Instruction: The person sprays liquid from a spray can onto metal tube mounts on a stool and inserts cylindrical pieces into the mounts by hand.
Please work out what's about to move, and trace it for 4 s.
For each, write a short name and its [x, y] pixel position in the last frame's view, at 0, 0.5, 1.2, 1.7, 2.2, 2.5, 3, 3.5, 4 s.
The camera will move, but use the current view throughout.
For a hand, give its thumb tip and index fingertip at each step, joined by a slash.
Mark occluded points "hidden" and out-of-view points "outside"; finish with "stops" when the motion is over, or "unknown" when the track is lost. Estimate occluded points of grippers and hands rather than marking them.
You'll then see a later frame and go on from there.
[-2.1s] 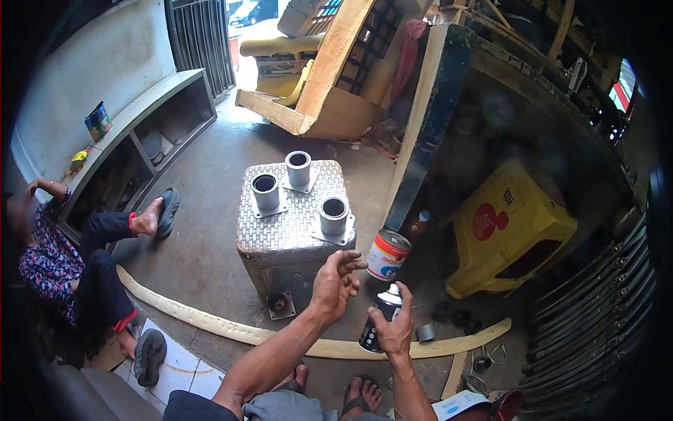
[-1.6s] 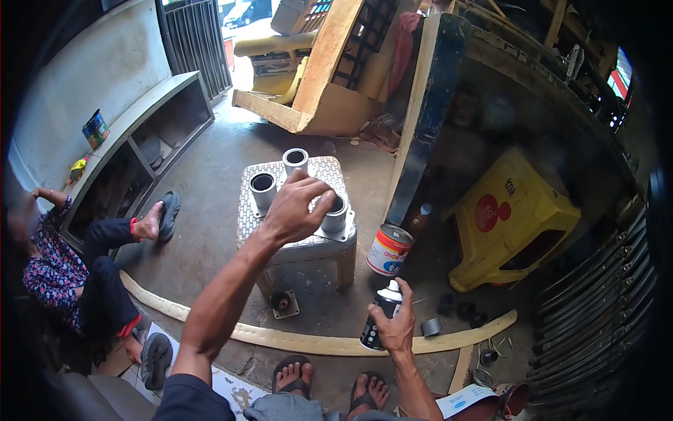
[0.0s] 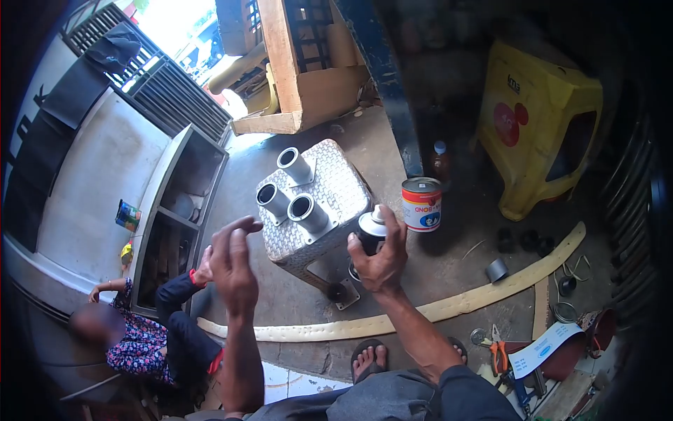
black spray can with white top: [369, 240] [382, 250] [322, 269] [397, 240] [411, 228] [344, 254] [400, 226] [420, 222] [338, 267]
silver tube mount with square flange: [308, 215] [317, 213] [327, 206] [326, 207] [332, 198] [332, 198] [333, 198] stops
left hand: [233, 229]/[250, 219] [314, 189]/[289, 219] [276, 126]/[276, 145] [326, 193]/[310, 206] [323, 152]/[315, 188] [298, 126]/[293, 144] [331, 172]/[317, 186] [343, 154]/[311, 192] [294, 117]/[300, 154]
right hand: [352, 239]/[381, 207] [367, 245]/[395, 211] [311, 282]/[318, 244] [381, 234]/[415, 200] [397, 220]/[428, 190] [330, 264]/[346, 225] [383, 224]/[417, 192] [406, 212]/[440, 182] [325, 281]/[336, 240]

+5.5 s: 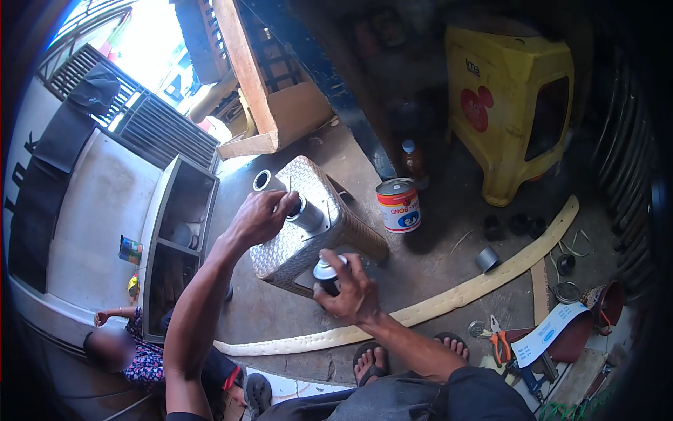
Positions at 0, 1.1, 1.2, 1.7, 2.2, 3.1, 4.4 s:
black spray can with white top: [330, 276] [324, 262] [312, 270] [367, 227] [329, 250] [383, 246] [382, 244]
left hand: [297, 193]/[289, 208] [266, 171]/[260, 194] [265, 171]/[259, 192] [247, 171]/[244, 181] [228, 187]/[232, 195] [281, 195]/[280, 190] [304, 191]/[296, 209]
right hand: [319, 289]/[325, 252] [314, 268]/[325, 235] [300, 281]/[304, 249] [353, 222]/[373, 189] [321, 256]/[327, 221] [371, 238]/[394, 201] [369, 240]/[379, 192]

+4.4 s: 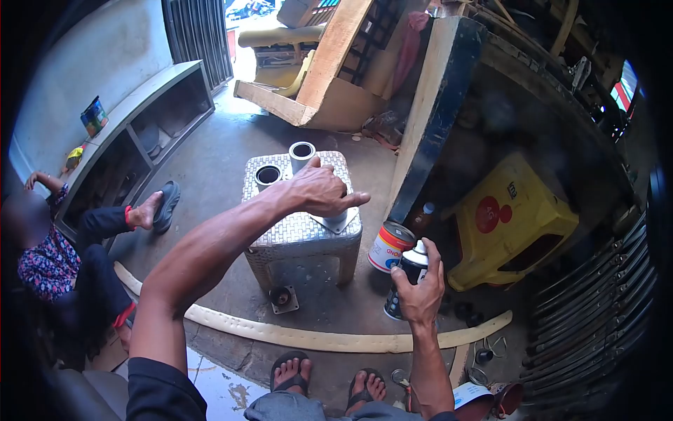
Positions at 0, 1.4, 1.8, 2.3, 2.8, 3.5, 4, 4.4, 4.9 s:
black spray can with white top: [406, 280] [420, 317] [411, 321] [402, 321] [393, 315] [411, 296] [367, 270] [307, 292] [359, 272]
silver tube mount with square flange: [333, 216] [335, 186] stops
silver tube mount with square flange: [282, 299] [282, 299] [285, 298] [286, 299] [304, 264] [302, 222] stops
left hand: [366, 197]/[331, 203] [339, 210]/[327, 213] [277, 295]/[275, 296] [278, 295]/[276, 294] [283, 260]/[283, 257] [302, 215]/[294, 215] [333, 411]/[335, 394] [338, 420]/[343, 405] outside/[346, 408]
right hand: [397, 271]/[427, 239] [415, 307]/[444, 280] [406, 310]/[433, 282] [395, 314]/[422, 284] [383, 309]/[408, 277] [404, 286]/[435, 259] [354, 267]/[378, 232] [295, 300]/[300, 262] [345, 267]/[364, 231]

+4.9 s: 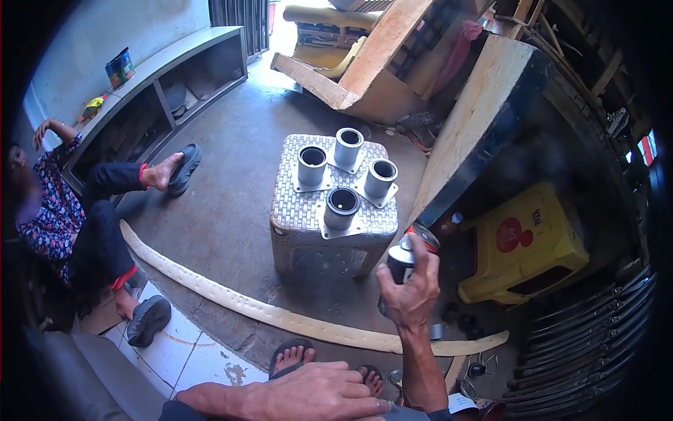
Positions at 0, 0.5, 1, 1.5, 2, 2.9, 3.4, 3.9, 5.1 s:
black spray can with white top: [400, 274] [397, 275] [357, 282] [346, 288] [417, 289] [395, 276] [401, 276] [407, 274] [393, 261]
silver tube mount with square flange: [340, 210] [340, 210] [340, 210] [340, 210] [340, 210] [351, 217] [355, 216] [357, 218] [368, 214]
left hand: outside/[384, 411] outside/[377, 408] outside/[381, 408] [385, 419]/[394, 402] [347, 221]/[349, 207] [386, 182]/[332, 203] [371, 206]/[338, 209] [383, 198]/[332, 207] [347, 136]/[323, 168]
right hand: [384, 267]/[412, 234] [386, 267]/[417, 238] [340, 286]/[364, 250] [331, 294]/[353, 259] [406, 282]/[443, 258] [377, 281]/[405, 250] [386, 272]/[418, 247] [391, 270]/[425, 247] [379, 251]/[412, 228]

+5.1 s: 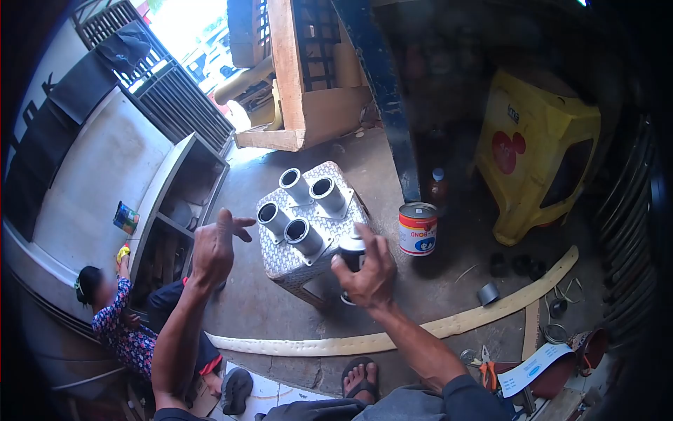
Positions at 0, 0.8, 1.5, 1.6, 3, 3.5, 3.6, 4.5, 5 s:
black spray can with white top: [352, 263] [426, 257] [388, 261] [395, 265] [327, 285] [357, 271] [337, 291] [384, 283] [326, 310]
left hand: [224, 208]/[249, 227] [296, 214]/[300, 233] [289, 226]/[291, 228] [298, 234]/[298, 232] [255, 197]/[259, 208] [279, 221]/[277, 226] [285, 224]/[285, 226] [319, 221]/[299, 245] [291, 187]/[290, 215]
right hand: [335, 261]/[354, 225] [433, 236]/[448, 217] [379, 250]/[408, 221] [386, 252]/[414, 224] [315, 298]/[321, 261] [344, 276]/[355, 242] [326, 300]/[330, 265] [370, 282]/[389, 242] [318, 322]/[313, 288]

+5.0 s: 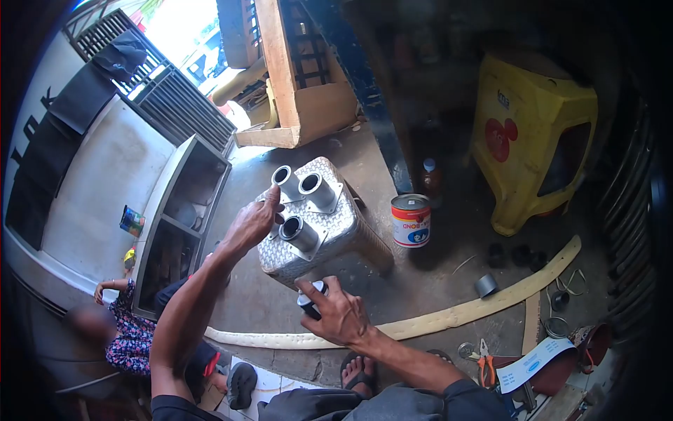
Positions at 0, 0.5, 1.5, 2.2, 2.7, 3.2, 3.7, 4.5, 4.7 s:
black spray can with white top: [313, 302] [317, 288] [306, 289] [314, 296] [361, 260] [360, 259] [332, 285] [350, 254] [323, 270]
left hand: [275, 185]/[279, 211] [285, 221]/[284, 232] [245, 168]/[260, 190] [287, 222]/[285, 233] [295, 192]/[292, 237] [287, 199]/[288, 226] [293, 188]/[290, 237] [266, 191]/[274, 202] [273, 188]/[278, 201]
right hand: [307, 314]/[300, 281] [310, 302]/[302, 269] [302, 298]/[296, 266] [306, 309]/[304, 271] [349, 262]/[357, 226] [344, 262]/[353, 229] [321, 294]/[324, 256] [336, 254]/[350, 221] [312, 281]/[312, 246]

